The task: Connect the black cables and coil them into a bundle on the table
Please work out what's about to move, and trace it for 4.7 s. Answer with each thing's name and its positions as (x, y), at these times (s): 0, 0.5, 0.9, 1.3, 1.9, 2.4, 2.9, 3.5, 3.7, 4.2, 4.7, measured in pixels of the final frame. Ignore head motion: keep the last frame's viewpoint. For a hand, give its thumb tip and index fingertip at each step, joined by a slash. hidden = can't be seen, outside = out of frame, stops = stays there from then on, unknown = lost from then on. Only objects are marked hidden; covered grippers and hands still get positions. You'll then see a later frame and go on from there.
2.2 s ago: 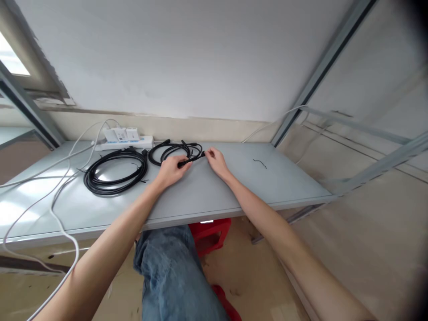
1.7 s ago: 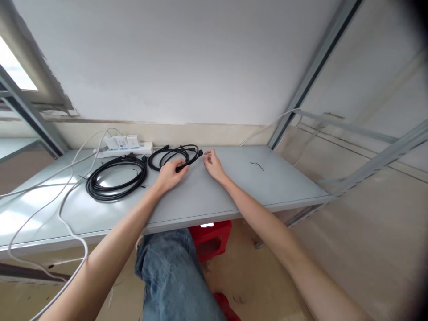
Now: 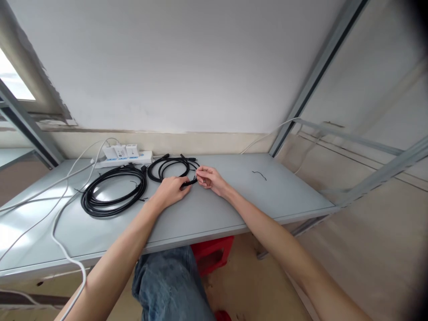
small coiled black cable: (179, 171) (180, 171) (180, 172) (180, 171) (181, 170) (165, 157) (164, 153) (190, 168) (187, 172) (192, 185) (196, 193)
left hand: (190, 186)/(188, 188) (191, 187)/(188, 189) (190, 187)/(189, 188) (191, 186)/(189, 186) (190, 184)/(187, 185) (136, 151)/(138, 169) (144, 154)/(138, 172) (177, 165)/(167, 164) (175, 167)/(166, 167) (176, 171)/(168, 179) (177, 168)/(175, 160)
right hand: (197, 173)/(199, 176) (196, 174)/(198, 177) (195, 176)/(194, 179) (197, 169)/(198, 174) (192, 175)/(195, 176) (198, 167)/(209, 152) (194, 169)/(196, 163) (207, 158)/(212, 165) (199, 165)/(202, 168) (195, 164)/(193, 161) (196, 172)/(198, 177)

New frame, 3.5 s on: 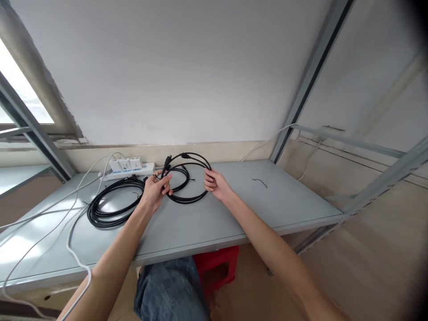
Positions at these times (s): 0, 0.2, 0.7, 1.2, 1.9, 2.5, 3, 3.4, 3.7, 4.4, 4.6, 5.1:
small coiled black cable: (187, 178) (185, 182) (190, 195) (195, 202) (192, 204) (192, 203) (193, 206) (194, 207) (196, 208) (200, 207) (197, 202) (195, 202)
left hand: (174, 176)/(166, 175) (173, 177)/(165, 178) (175, 181)/(167, 189) (176, 178)/(174, 171) (178, 217)/(177, 221) (191, 227)/(192, 222) (197, 228)/(192, 227) (197, 229)/(195, 229) (197, 230)/(196, 230) (194, 224)/(194, 221) (183, 199)/(177, 183) (183, 181)/(185, 182)
right hand: (203, 168)/(209, 174) (196, 175)/(200, 177) (193, 174)/(192, 170) (195, 181)/(197, 187) (194, 187)/(189, 184) (179, 191)/(178, 194) (185, 187)/(182, 190) (178, 191)/(179, 194) (182, 185)/(181, 190) (189, 189)/(185, 189) (191, 180)/(188, 182) (191, 171)/(191, 174)

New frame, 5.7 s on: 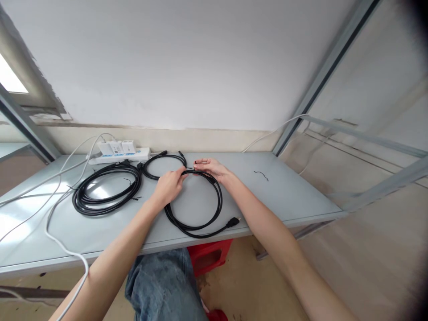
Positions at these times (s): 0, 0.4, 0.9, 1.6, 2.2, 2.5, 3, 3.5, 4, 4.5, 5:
small coiled black cable: (194, 202) (192, 202) (168, 165) (185, 158) (193, 174) (206, 172) (209, 168) (207, 174) (198, 176) (198, 177) (194, 174)
black twist tie: (261, 173) (261, 173) (261, 173) (261, 173) (261, 173) (261, 173) (261, 173) (255, 172) (251, 176) (249, 173) (205, 174)
left hand: (185, 175)/(186, 176) (183, 175)/(184, 176) (149, 160)/(147, 165) (172, 157)/(171, 165) (181, 167)/(170, 177) (190, 169)/(182, 156) (213, 186)/(208, 188) (217, 191)/(205, 193) (211, 190)/(198, 191) (208, 192)/(198, 191) (203, 191)/(201, 189)
right hand: (193, 168)/(195, 163) (192, 166)/(197, 162) (229, 152)/(228, 155) (204, 147)/(204, 151) (206, 159)/(217, 166) (223, 164)/(230, 173) (222, 162)/(226, 169) (254, 174)/(258, 169) (258, 178)/(251, 176) (255, 180)/(250, 172) (209, 169)/(206, 170)

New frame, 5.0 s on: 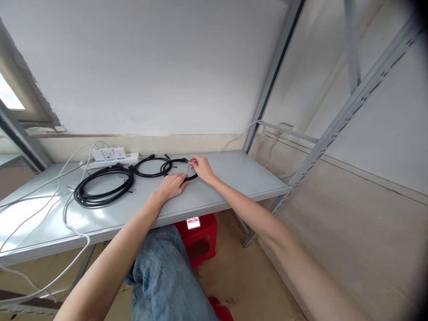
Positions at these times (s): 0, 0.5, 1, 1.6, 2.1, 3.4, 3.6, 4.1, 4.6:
black twist tie: (189, 169) (191, 177) (190, 175) (184, 172) hidden hidden hidden hidden hidden
left hand: (188, 182)/(186, 181) (183, 177)/(183, 179) (179, 173)/(181, 175) (181, 177)/(183, 177) (184, 179)/(184, 179) (187, 179)/(184, 178) (186, 179)/(184, 179) (188, 180)/(186, 178) (189, 181)/(185, 181)
right hand: (191, 164)/(189, 165) (194, 176)/(190, 177) (191, 175)/(185, 172) (188, 174)/(184, 174) (184, 177)/(182, 181) (185, 174)/(181, 174) (185, 173)/(181, 173) (187, 172)/(189, 174) (188, 178)/(184, 180)

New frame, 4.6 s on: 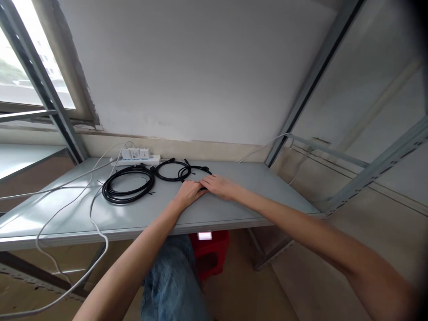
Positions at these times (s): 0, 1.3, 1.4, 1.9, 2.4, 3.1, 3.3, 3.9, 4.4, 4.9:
right hand: (207, 187)/(202, 188) (210, 189)/(216, 190) (210, 189)/(215, 190) (209, 186)/(209, 187) (207, 187)/(210, 191) (209, 186)/(205, 185) (206, 187)/(204, 186) (204, 185)/(206, 183) (206, 185)/(205, 186) (203, 187)/(202, 188)

